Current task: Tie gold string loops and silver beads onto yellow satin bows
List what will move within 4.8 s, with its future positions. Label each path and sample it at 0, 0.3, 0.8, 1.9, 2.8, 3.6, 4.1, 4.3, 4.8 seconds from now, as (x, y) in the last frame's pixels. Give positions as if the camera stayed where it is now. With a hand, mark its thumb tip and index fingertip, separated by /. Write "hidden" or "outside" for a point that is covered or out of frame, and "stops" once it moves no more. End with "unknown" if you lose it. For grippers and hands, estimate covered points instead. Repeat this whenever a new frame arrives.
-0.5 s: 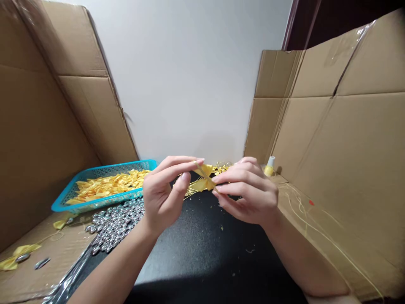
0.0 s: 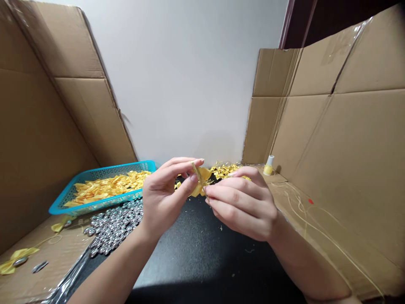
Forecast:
yellow satin bow with gold string loop: (201, 181) (201, 182) (204, 185) (230, 174) hidden hidden hidden hidden hidden
yellow satin bow with silver bead: hidden hidden hidden hidden hidden (181, 177) (177, 187) (175, 190) (177, 187)
gold string: hidden hidden hidden hidden hidden hidden (163, 172) (166, 168) (174, 164)
left hand: (196, 175)/(201, 167) (198, 175)/(202, 169) (194, 172)/(197, 170) (178, 191)/(180, 186) (175, 194)/(182, 188) (183, 164)/(180, 172) (161, 167)/(158, 172) (162, 168)/(160, 176) (177, 168)/(182, 171)
right hand: (212, 200)/(214, 213) (215, 198)/(214, 209) (218, 188)/(223, 188) (225, 176)/(227, 177) (217, 162)/(217, 159) (176, 182)/(177, 177) (173, 199)/(173, 186) (173, 200)/(173, 188) (179, 176)/(179, 183)

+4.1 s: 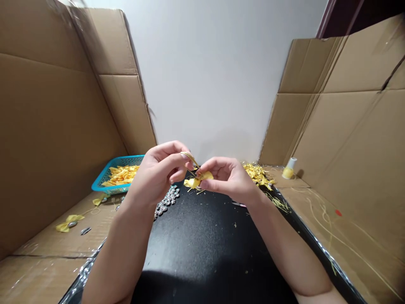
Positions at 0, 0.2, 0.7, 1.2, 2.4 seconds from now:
yellow satin bow with silver bead: (203, 177) (202, 180) (204, 177) (216, 164) (215, 172)
gold string: (193, 161) (196, 158) (202, 155) (211, 159) (217, 154)
left hand: (191, 156)/(188, 161) (193, 157)/(190, 165) (206, 159)/(209, 162) (207, 167)/(206, 178) (200, 152)/(205, 163)
right hand: (200, 188)/(200, 176) (200, 189)/(200, 177) (207, 167)/(205, 174) (229, 156)/(222, 162) (216, 158)/(214, 166)

